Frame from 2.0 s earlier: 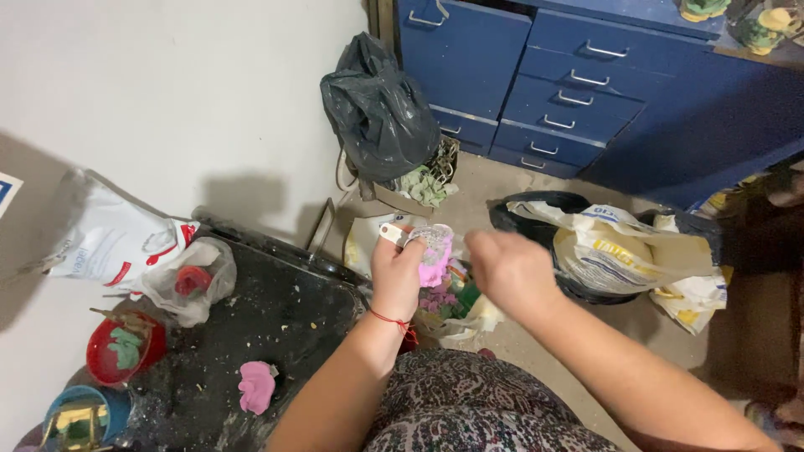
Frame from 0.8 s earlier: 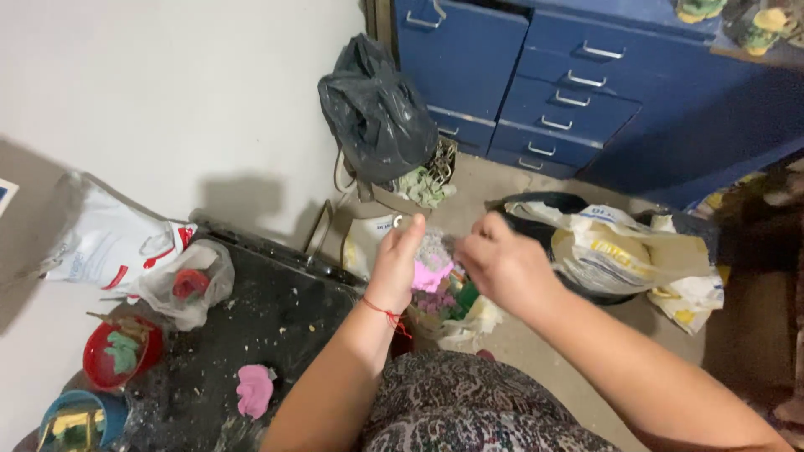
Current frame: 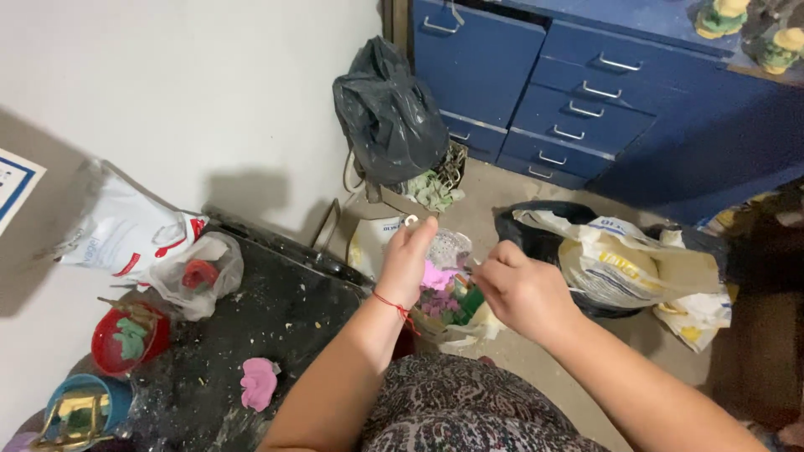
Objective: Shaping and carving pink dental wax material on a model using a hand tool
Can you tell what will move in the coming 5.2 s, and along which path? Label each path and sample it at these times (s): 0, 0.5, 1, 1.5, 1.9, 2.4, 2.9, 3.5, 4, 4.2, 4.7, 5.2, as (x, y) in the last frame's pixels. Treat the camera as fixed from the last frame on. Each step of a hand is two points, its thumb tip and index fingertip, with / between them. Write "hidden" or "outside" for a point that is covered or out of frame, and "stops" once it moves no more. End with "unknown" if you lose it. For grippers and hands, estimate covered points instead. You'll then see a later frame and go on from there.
perforated metal dental tray: (441, 257) (450, 259) (449, 259) (449, 255) (455, 251) (462, 244) (460, 243) (450, 245) (454, 253) (416, 227) (435, 237) (454, 254)
metal carving tool: (469, 266) (471, 242) (463, 239) (467, 251) (478, 244) (492, 234) (481, 255) (469, 262) (473, 259) (474, 257) (478, 254) (484, 237)
left hand: (436, 219)/(441, 228) (441, 227)/(451, 233) (449, 234)/(457, 238) (432, 231)/(443, 233) (465, 226)/(463, 229) (464, 232)/(451, 223) (460, 236)/(450, 225) (437, 225)/(432, 231) (441, 239)/(440, 238) (399, 212)/(406, 217) (401, 238)/(422, 219) (468, 260)/(464, 255)
right hand: (483, 277)/(486, 280) (482, 251)/(488, 253) (477, 252)/(482, 252) (471, 261)/(477, 263) (483, 255)/(491, 252) (506, 241)/(515, 249) (462, 287)/(493, 266) (449, 286)/(477, 288) (445, 293)/(467, 306) (436, 305)/(458, 320) (458, 263)/(456, 253) (477, 250)/(486, 245)

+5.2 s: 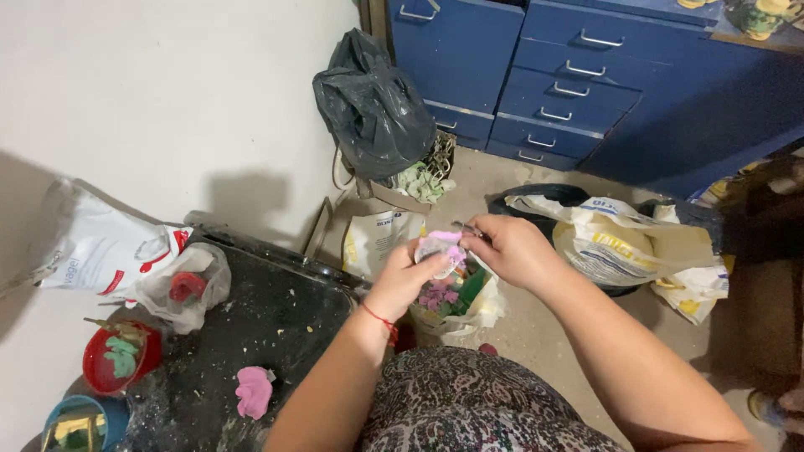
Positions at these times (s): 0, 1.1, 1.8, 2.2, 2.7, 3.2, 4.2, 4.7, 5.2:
perforated metal dental tray: (440, 250) (420, 241) (425, 242) (426, 239) (428, 238) (425, 238) (447, 233) (446, 231) (463, 252)
metal carving tool: (469, 230) (452, 248) (449, 255) (455, 238) (448, 252) (455, 252) (456, 252) (454, 251) (485, 224)
left hand: (453, 255)/(450, 250) (417, 235)/(428, 264) (418, 239)/(422, 258) (418, 234)/(423, 253) (423, 231)/(424, 248) (421, 232)/(428, 257) (444, 238)/(451, 231) (434, 222)/(436, 244) (480, 282)/(465, 224)
right hand: (463, 244)/(472, 238) (458, 255)/(469, 258) (456, 264)/(468, 264) (466, 250)/(478, 253) (456, 266)/(468, 268) (461, 262)/(474, 263) (463, 254)/(476, 253) (460, 267)/(469, 266) (472, 232)/(476, 249)

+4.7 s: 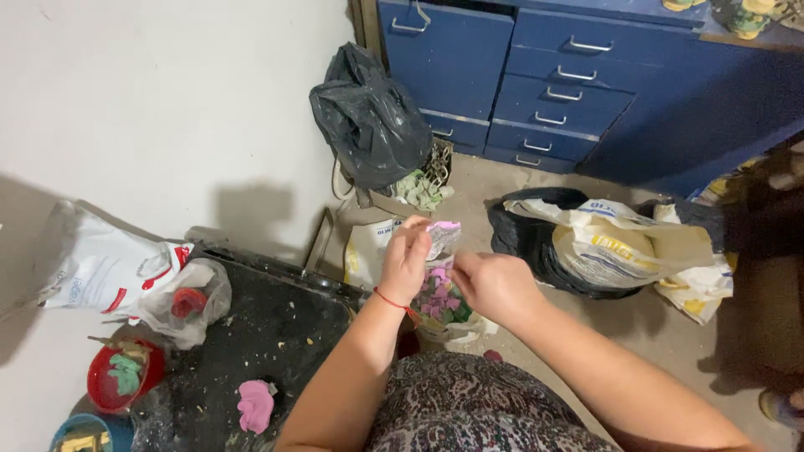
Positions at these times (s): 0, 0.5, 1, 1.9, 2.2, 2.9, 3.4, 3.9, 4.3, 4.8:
perforated metal dental tray: (440, 240) (455, 261) (443, 265) (440, 278) (444, 280) (457, 266) (450, 312) outside outside outside
metal carving tool: (448, 260) (476, 232) (471, 257) (461, 257) (472, 230) (502, 297) (486, 310) (462, 309) (372, 382) (476, 390)
left hand: (427, 232)/(430, 253) (474, 290)/(457, 233) (440, 278)/(431, 252) (440, 289)/(429, 253) (448, 296)/(442, 259) (469, 301)/(452, 271) (431, 347)/(427, 318) outside outside (267, 441)/(216, 419)
right hand: (455, 275)/(464, 274) (464, 240)/(469, 258) (453, 268)/(466, 271) (437, 274)/(438, 262) (457, 240)/(460, 259) (481, 250)/(484, 267) (457, 298)/(473, 313) (478, 329)/(463, 308) (379, 396)/(367, 375) (471, 408)/(470, 379)

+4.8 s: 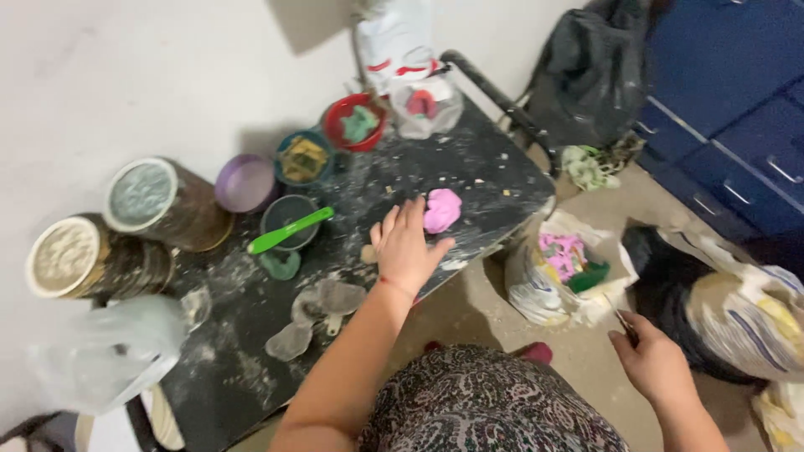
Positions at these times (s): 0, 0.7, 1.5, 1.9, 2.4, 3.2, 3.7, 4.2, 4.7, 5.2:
dental tray filled with pink impression: (441, 210) (618, 205) (744, 195) (730, 157) (711, 186) (754, 179) (706, 199) (697, 175) (714, 156) (727, 157)
metal carving tool: (626, 326) (711, 263) outside outside (799, 196) (774, 206) (756, 208) (759, 200) (761, 191) (776, 184)
left hand: (452, 240)/(420, 199) (618, 239)/(608, 191) (749, 206)/(754, 187) (733, 147)/(743, 155) (720, 193)/(716, 186) (776, 139)/(759, 179) (735, 193)/(740, 202) (714, 165)/(729, 189) (729, 142)/(722, 137) (742, 146)/(734, 134)
right hand: (613, 337)/(620, 316) (694, 274)/(676, 264) (798, 237)/(803, 215) outside outside (752, 202)/(770, 212) (723, 203)/(747, 202) outside (781, 201)/(774, 198) (801, 195)/(793, 192)

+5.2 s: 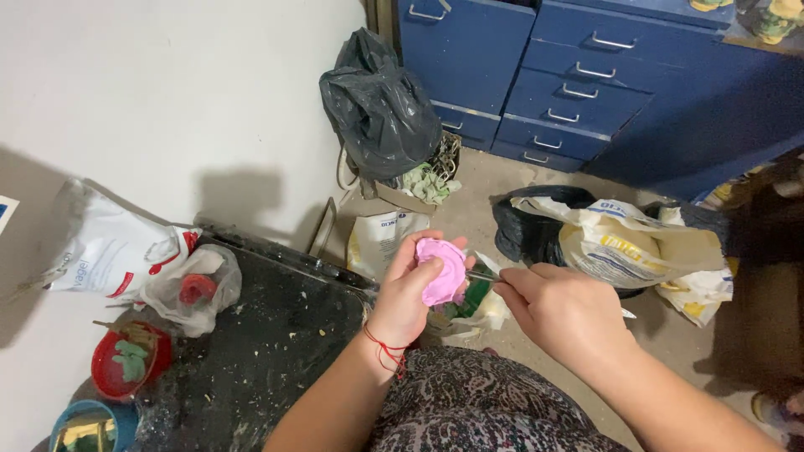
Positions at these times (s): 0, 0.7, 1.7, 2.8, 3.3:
dental tray filled with pink impression: (441, 271) (443, 268) (439, 273) (464, 306) (465, 304)
metal carving tool: (487, 279) (489, 278) (473, 281) (490, 291) (480, 295)
left hand: (444, 260)/(440, 237) (446, 258)/(441, 235) (440, 265)/(436, 243) (485, 283)/(477, 292) (475, 284)/(469, 285)
right hand: (506, 286)/(504, 278) (504, 289)/(507, 281) (481, 289)/(488, 285) (479, 302)/(516, 295) (466, 307)/(495, 304)

